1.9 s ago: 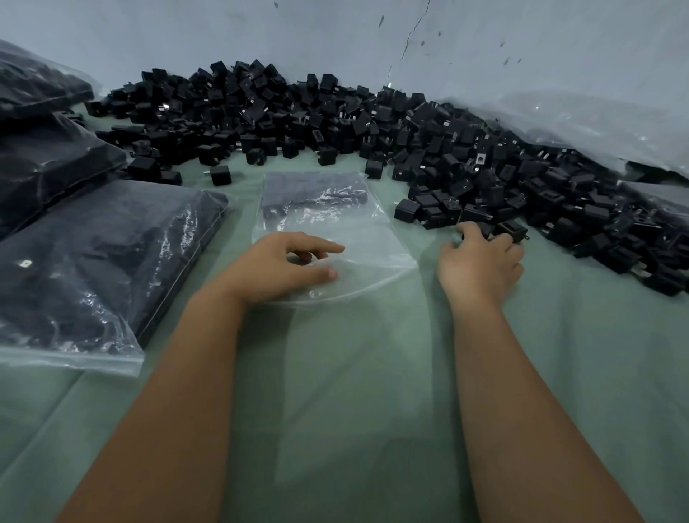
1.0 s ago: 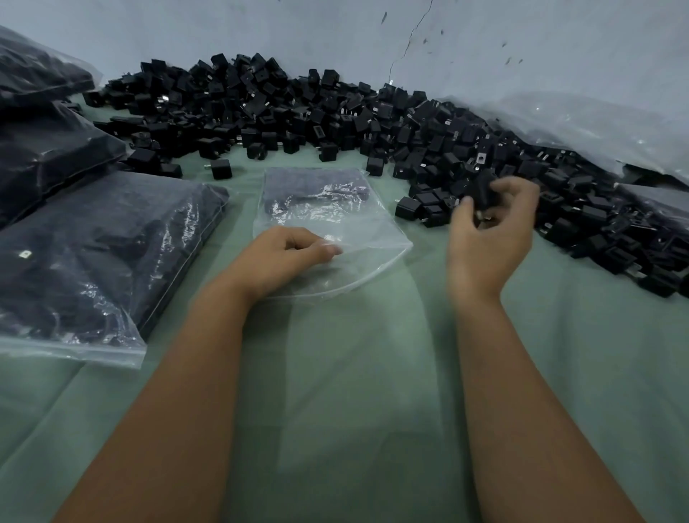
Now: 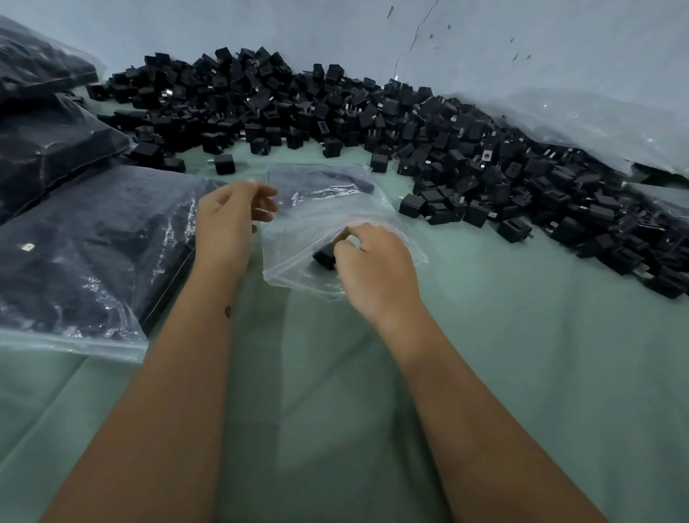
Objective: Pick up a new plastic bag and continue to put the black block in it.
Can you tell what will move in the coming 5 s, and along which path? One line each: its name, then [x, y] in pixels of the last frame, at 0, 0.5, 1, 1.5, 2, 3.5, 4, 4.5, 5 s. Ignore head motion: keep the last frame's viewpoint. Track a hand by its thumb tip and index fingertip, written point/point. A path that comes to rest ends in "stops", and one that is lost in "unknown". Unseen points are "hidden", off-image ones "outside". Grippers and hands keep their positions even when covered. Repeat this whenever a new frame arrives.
clear zip plastic bag: [328, 226] [330, 225] [327, 225] [328, 228] [331, 221] [325, 207] [330, 225] stops
black charger block: [514, 230] [514, 230] [514, 230] [514, 230] [514, 230] [321, 237] [345, 259] [343, 264] [342, 220]
black charger block: [326, 256] [299, 232] [289, 215] [285, 202] [280, 204] hidden hidden hidden hidden
left hand: [250, 183]/[276, 194] [258, 227]/[265, 208] [255, 228]/[269, 208] [256, 230]/[267, 208] [305, 232]/[320, 219] [319, 220]/[320, 220] [244, 179]/[276, 192] [264, 218]/[274, 213] [261, 222]/[272, 210]
right hand: [347, 250]/[341, 266] [325, 257]/[313, 268] [304, 237]/[301, 243] [299, 224]/[297, 220] [296, 269]/[303, 276] [323, 248]/[322, 221] [340, 264]/[339, 249] [343, 266]/[349, 282] [332, 258]/[330, 273]

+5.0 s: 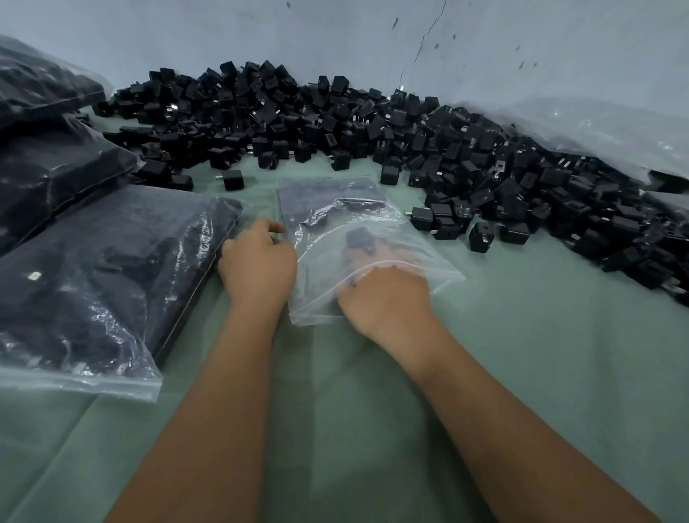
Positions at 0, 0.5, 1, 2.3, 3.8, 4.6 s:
clear zip plastic bag: [347, 246] [350, 247] [351, 248] [339, 226] [344, 240] [343, 243]
black charger block: [360, 239] [324, 211] hidden hidden hidden hidden
black charger block: [481, 237] [481, 237] [481, 237] [336, 274] [352, 284] [354, 217]
left hand: [274, 242]/[285, 229] [272, 247]/[279, 224] [300, 232]/[323, 207] [331, 253]/[341, 251] [279, 216]/[298, 219] [305, 217]/[319, 216]
right hand: [350, 278]/[347, 294] [321, 240]/[322, 208] [326, 267]/[329, 270] [340, 274]/[326, 259] [342, 275]/[367, 303] [341, 247]/[336, 242]

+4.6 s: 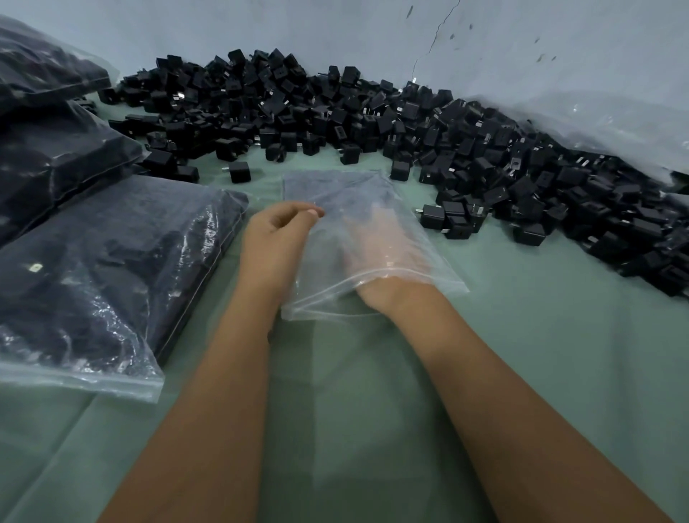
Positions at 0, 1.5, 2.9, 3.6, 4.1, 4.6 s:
black charger block: [458, 231] [493, 236] [380, 252] [383, 243] hidden hidden
left hand: [313, 213]/[328, 211] [369, 285]/[379, 250] [267, 199]/[295, 205] [292, 230]/[291, 214] [269, 248]/[290, 220] [285, 228]/[305, 214]
right hand: [349, 244]/[344, 239] [478, 237]/[488, 207] [374, 268]/[386, 296] [371, 274]/[374, 306] unknown

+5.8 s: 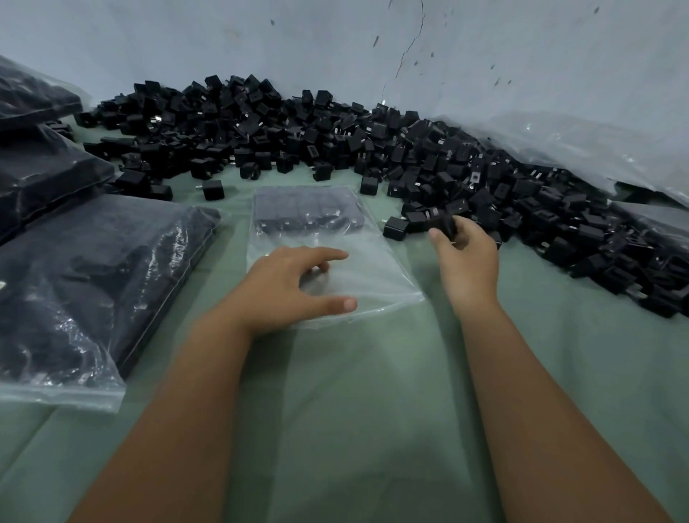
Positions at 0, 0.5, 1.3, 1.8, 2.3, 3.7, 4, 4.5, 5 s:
black charger block: [444, 224] [314, 290] [309, 287] [286, 269] [271, 272] [263, 242] stops
left hand: [357, 305]/[352, 255] [308, 251]/[308, 251] [237, 238]/[256, 233] [247, 245]/[255, 235] [237, 233]/[244, 229] [261, 254]/[247, 237] [261, 256]/[248, 230] [316, 271]/[317, 278] [378, 308]/[380, 261]
right hand: [433, 226]/[436, 219] [306, 298]/[316, 283] [341, 286]/[315, 280] [309, 300]/[320, 307] [263, 273]/[271, 288] [495, 211]/[509, 215] [504, 255]/[506, 228] [456, 254]/[458, 240] [364, 221]/[362, 215]

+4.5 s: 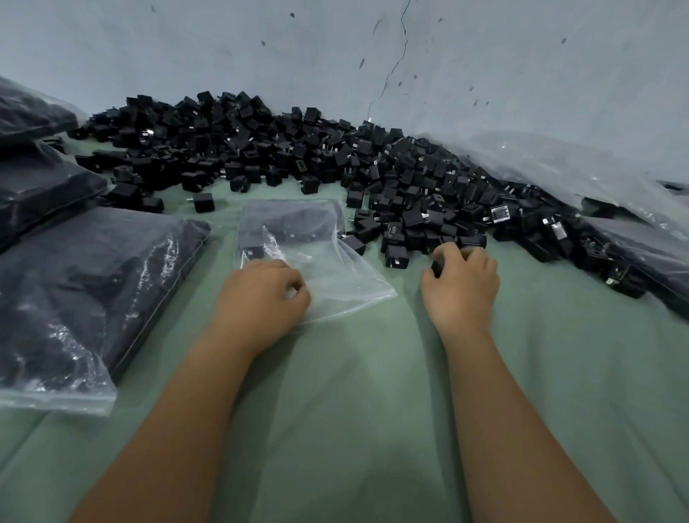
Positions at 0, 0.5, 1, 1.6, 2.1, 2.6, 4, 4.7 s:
black charger block: hidden [358, 234] [385, 249] [436, 262] [331, 273] [291, 305] [272, 255] [273, 257]
black charger block: hidden hidden hidden hidden [452, 267] [452, 267] [452, 267] [444, 280]
left hand: [302, 282]/[303, 289] [360, 316]/[363, 272] [351, 312]/[361, 302] [352, 303]/[350, 262] [317, 323]/[323, 308] [285, 286]/[278, 296] [246, 277]/[275, 257] [326, 327]/[320, 298]
right hand: [434, 265]/[436, 252] [349, 234]/[346, 229] [383, 252]/[372, 235] [428, 263]/[437, 246] [326, 288]/[335, 261] [278, 297]/[288, 304] [298, 313]/[290, 319] [438, 283]/[446, 258]

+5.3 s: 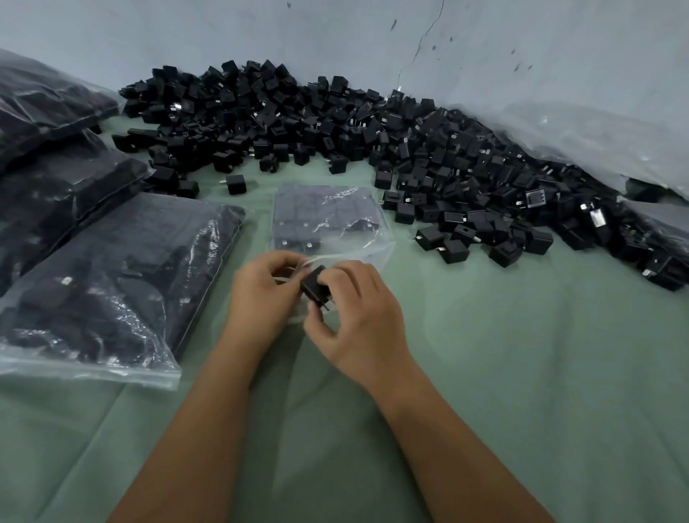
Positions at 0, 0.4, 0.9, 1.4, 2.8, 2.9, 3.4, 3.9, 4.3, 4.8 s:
black charger block: [317, 286] [332, 301] [329, 263] [336, 245] [327, 243] stops
black charger block: [453, 252] [453, 252] [453, 252] [453, 252] [453, 252] [453, 252] [452, 264] [312, 303] [333, 287] [346, 285]
left hand: [308, 274]/[316, 269] [270, 242]/[299, 247] [254, 245]/[271, 240] [264, 253]/[276, 244] [310, 293]/[328, 285] [323, 293]/[330, 288] [338, 301]/[338, 282] [312, 270]/[319, 272] [317, 269]/[326, 271] [328, 277]/[334, 272]
right hand: [318, 298]/[323, 280] [324, 310]/[339, 317] [320, 285]/[333, 293] [319, 282]/[321, 237] [389, 254]/[378, 255] [439, 238]/[436, 217] [446, 263]/[452, 254] [327, 308]/[320, 293] [324, 315]/[319, 295] [330, 301]/[337, 293]

